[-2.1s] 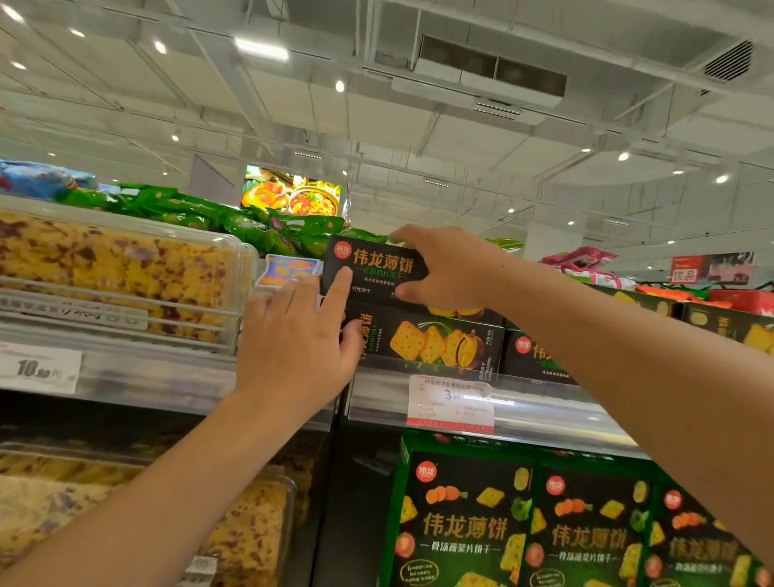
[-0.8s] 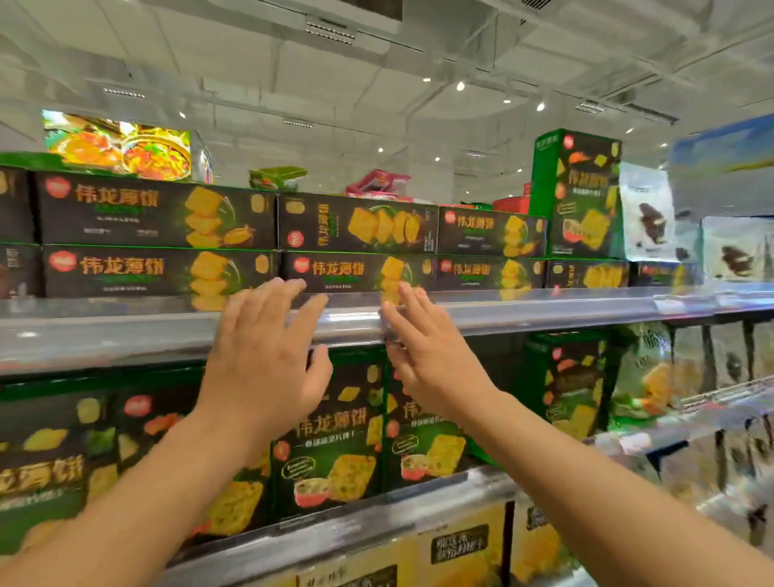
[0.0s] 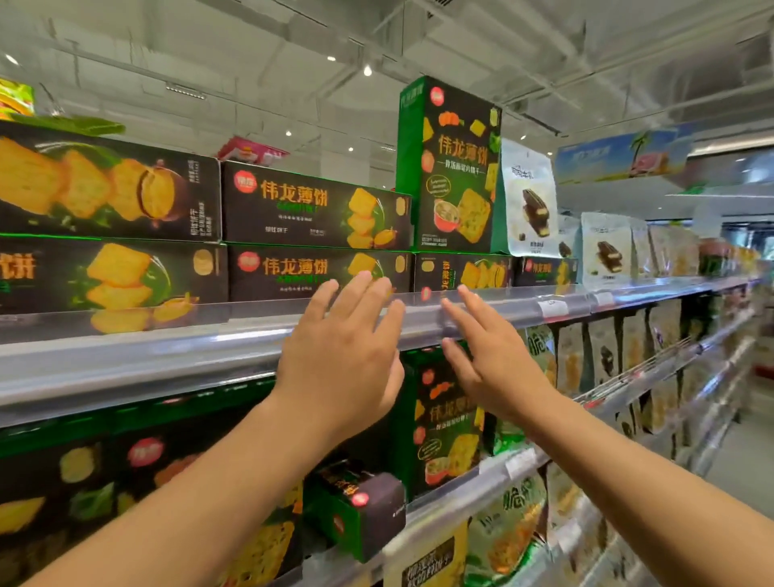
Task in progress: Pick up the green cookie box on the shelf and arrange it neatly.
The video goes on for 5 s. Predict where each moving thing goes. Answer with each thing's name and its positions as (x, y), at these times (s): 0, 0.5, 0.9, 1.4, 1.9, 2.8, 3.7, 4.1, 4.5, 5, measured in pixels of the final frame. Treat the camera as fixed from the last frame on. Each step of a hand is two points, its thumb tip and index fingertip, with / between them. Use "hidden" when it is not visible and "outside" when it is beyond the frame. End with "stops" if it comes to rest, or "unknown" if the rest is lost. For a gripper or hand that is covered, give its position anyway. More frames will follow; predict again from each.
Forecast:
slim black cracker box: (353, 506) (353, 506) (362, 500) (357, 496) (371, 497) (412, 437) (520, 350) (554, 314) (563, 295) (585, 280)
large green and black cookie box: (451, 167) (451, 167) (451, 167) (451, 167) (451, 167) (451, 167) (451, 167) (450, 173) (432, 171) (481, 121)
large green and black cookie box: (445, 424) (445, 424) (445, 424) (438, 416) (441, 409) (462, 409) (454, 413) stops
left hand: (384, 363)/(380, 312) (398, 349)/(382, 318) (410, 532)/(377, 455) (382, 533)/(383, 482) (401, 523)/(394, 469) (444, 461)/(422, 408) (523, 296)/(478, 276) (466, 158)/(435, 101) (451, 170)/(405, 116) (494, 122)/(450, 74)
right hand: (441, 341)/(442, 297) (459, 336)/(444, 310) (451, 350)/(445, 310) (449, 397)/(448, 344) (457, 382)/(448, 338) (461, 421)/(440, 356) (533, 356)/(499, 311) (571, 315)/(542, 276) (574, 298)/(550, 264) (600, 292)/(566, 252)

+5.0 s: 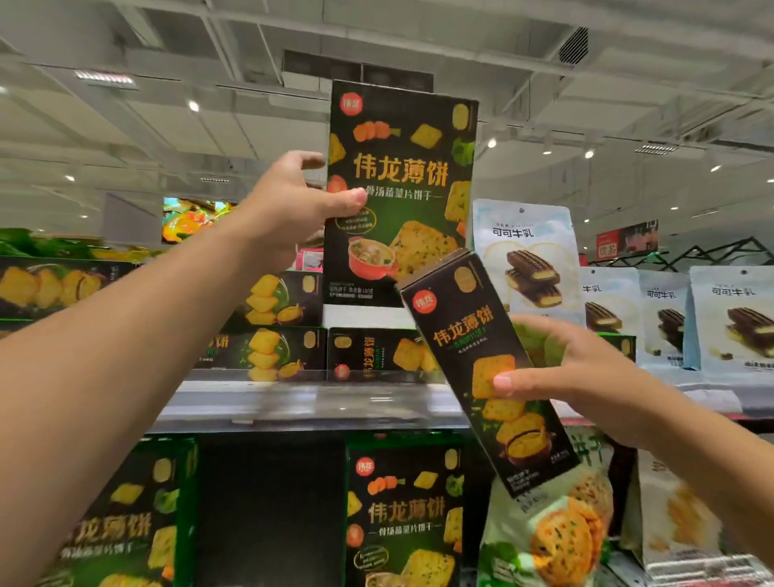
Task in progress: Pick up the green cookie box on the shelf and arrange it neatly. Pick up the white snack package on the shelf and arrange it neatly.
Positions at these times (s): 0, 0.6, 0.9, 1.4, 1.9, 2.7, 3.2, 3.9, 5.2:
slim black cracker box: (487, 373) (426, 286) (408, 290) (414, 297) (406, 301) stops
large green and black cookie box: (399, 194) (217, 340) (193, 411) (192, 432) (214, 447) (218, 490) (246, 526) (259, 531) (258, 506)
left hand: (362, 198)/(333, 163) (133, 351)/(150, 287) (116, 419)/(108, 346) (119, 443)/(104, 368) (154, 450)/(127, 385) (143, 487)/(156, 417) (116, 459)/(135, 401) (121, 457)/(136, 403) (535, 394)/(518, 373)
right hand: (495, 392)/(473, 333) (434, 300)/(403, 243) (412, 298)/(380, 250) (414, 300)/(392, 263) (409, 300)/(390, 283) (250, 467)/(233, 360) (269, 548)/(247, 456) (263, 477)/(252, 416) (615, 378)/(595, 363)

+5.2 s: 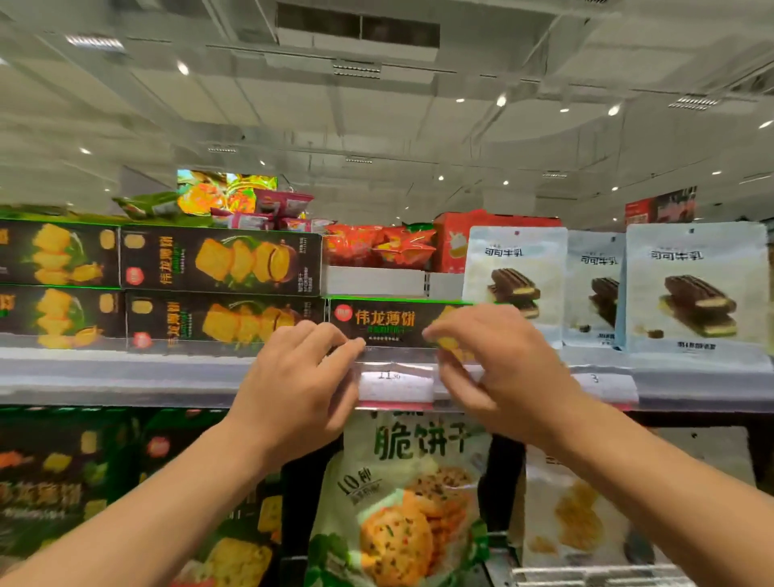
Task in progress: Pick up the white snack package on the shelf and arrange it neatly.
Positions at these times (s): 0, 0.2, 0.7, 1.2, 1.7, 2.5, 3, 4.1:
white cocoa milk snack pouch: hidden hidden hidden (379, 276) (462, 183) (655, 245) (596, 265) (587, 283)
left hand: (352, 371)/(352, 347) (358, 347)/(344, 359) (357, 342)/(349, 354) (353, 343)/(348, 353) (378, 324)/(386, 314) (606, 263)/(603, 228) (574, 271)/(528, 208) (698, 387)/(692, 359)
right hand: (440, 355)/(426, 337) (423, 258)/(418, 258) (394, 301)/(427, 317) (415, 279)/(424, 282) (517, 210)/(526, 220) (713, 287)/(713, 283) (630, 293)/(635, 301) (755, 303)/(760, 293)

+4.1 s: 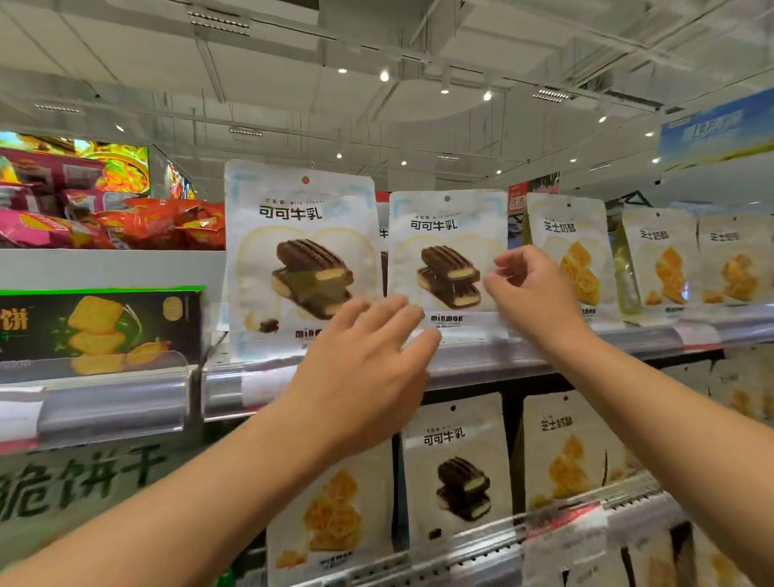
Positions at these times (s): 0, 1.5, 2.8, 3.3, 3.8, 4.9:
white cheese snack pouch: (573, 258) (558, 264) (577, 261) stops
white cheese snack pouch: (330, 514) (330, 514) (330, 514) (336, 497) (366, 509) outside
left hand: (407, 368)/(411, 337) (471, 370)/(455, 332) (415, 472)/(426, 422) (315, 468)/(301, 458) (339, 450)/(324, 453) outside
right hand: (488, 271)/(494, 261) (600, 272)/(604, 271) (479, 396)/(468, 344) (472, 402)/(471, 341) (470, 416)/(473, 355) outside

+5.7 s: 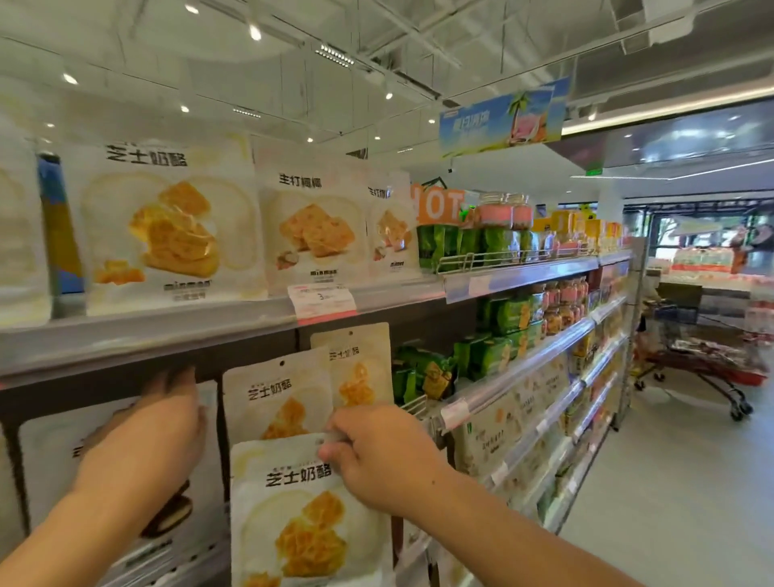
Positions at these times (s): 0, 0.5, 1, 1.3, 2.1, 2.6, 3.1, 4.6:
white cheese snack pouch: (311, 520) (349, 489) (294, 472) (181, 469) (127, 461) (132, 482) (135, 486) hidden
white cocoa milk snack pouch: (127, 478) (173, 477) outside outside outside outside outside hidden
left hand: (203, 408)/(187, 373) (201, 388)/(196, 390) outside/(6, 463) outside outside outside outside unknown
right hand: (314, 445)/(330, 452) (327, 414)/(355, 422) (274, 390)/(294, 392) (203, 367)/(206, 371) (144, 375)/(150, 366) (143, 396)/(152, 401) (130, 415)/(123, 390) unknown

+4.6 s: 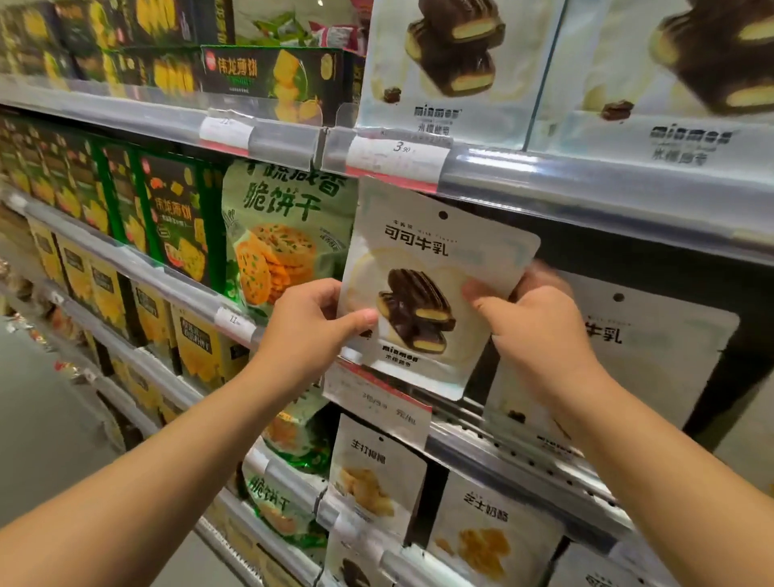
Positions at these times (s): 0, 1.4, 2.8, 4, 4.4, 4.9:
white cocoa milk snack pouch: (423, 290) (424, 309) (430, 304) hidden hidden hidden
left hand: (374, 313)/(369, 307) (376, 340)/(372, 291) (355, 445)/(361, 444) unknown
right hand: (466, 286)/(475, 259) (446, 291)/(447, 239) (417, 453)/(433, 402) unknown

